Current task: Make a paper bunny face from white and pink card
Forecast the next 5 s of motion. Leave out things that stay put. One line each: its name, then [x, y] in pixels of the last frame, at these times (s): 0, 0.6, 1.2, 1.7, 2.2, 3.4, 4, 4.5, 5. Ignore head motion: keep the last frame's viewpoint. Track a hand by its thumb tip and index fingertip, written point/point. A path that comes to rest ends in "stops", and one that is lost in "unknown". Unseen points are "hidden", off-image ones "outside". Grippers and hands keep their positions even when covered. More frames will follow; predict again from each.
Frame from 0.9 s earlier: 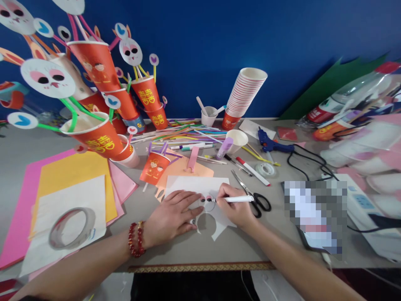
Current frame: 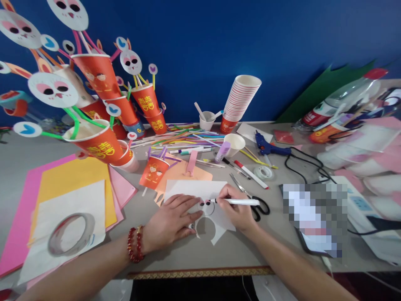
white marker pen: [236, 201] [227, 207] stops
right hand: [220, 199]/[223, 205] [211, 204]/[213, 209] [210, 205]/[211, 209] [209, 205]/[211, 209] [210, 205]/[212, 209] stops

